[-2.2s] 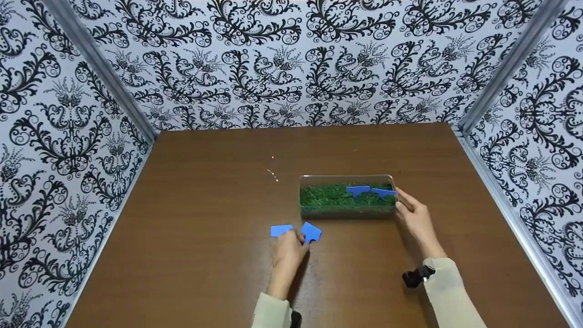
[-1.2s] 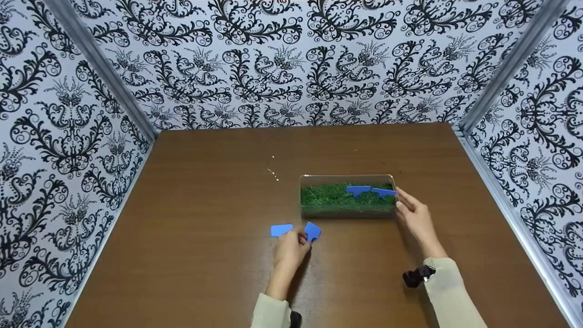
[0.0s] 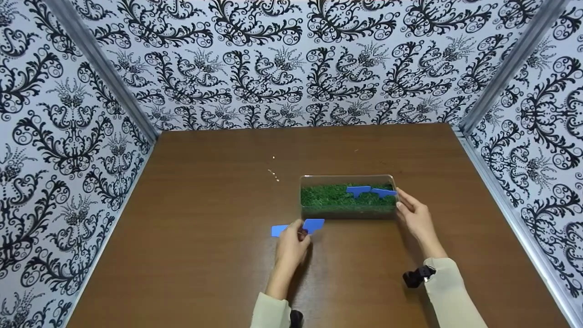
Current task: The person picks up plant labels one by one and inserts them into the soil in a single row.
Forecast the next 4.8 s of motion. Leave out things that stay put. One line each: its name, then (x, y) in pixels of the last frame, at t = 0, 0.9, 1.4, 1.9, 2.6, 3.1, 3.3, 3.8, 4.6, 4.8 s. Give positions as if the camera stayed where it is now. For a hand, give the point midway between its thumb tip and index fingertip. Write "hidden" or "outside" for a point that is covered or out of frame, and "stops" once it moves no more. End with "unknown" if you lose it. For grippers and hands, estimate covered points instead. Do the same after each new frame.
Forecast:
blue T-shaped plant label: (313, 225) (315, 223) (316, 221) (318, 220) (319, 218) (320, 217) (321, 216) (322, 215) stops
left hand: (310, 236) (312, 233) (314, 231) (315, 230) (316, 228) (318, 227) (318, 226) (319, 225) stops

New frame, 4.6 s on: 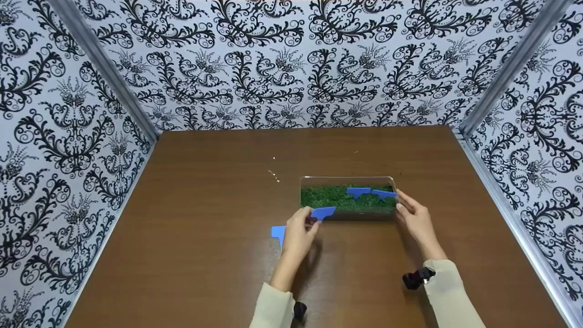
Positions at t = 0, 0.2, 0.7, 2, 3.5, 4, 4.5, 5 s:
blue T-shaped plant label: (322, 213) (323, 212) (324, 210) (328, 205) (333, 194) stops
left hand: (320, 222) (321, 222) (322, 219) (327, 213) (332, 201) stops

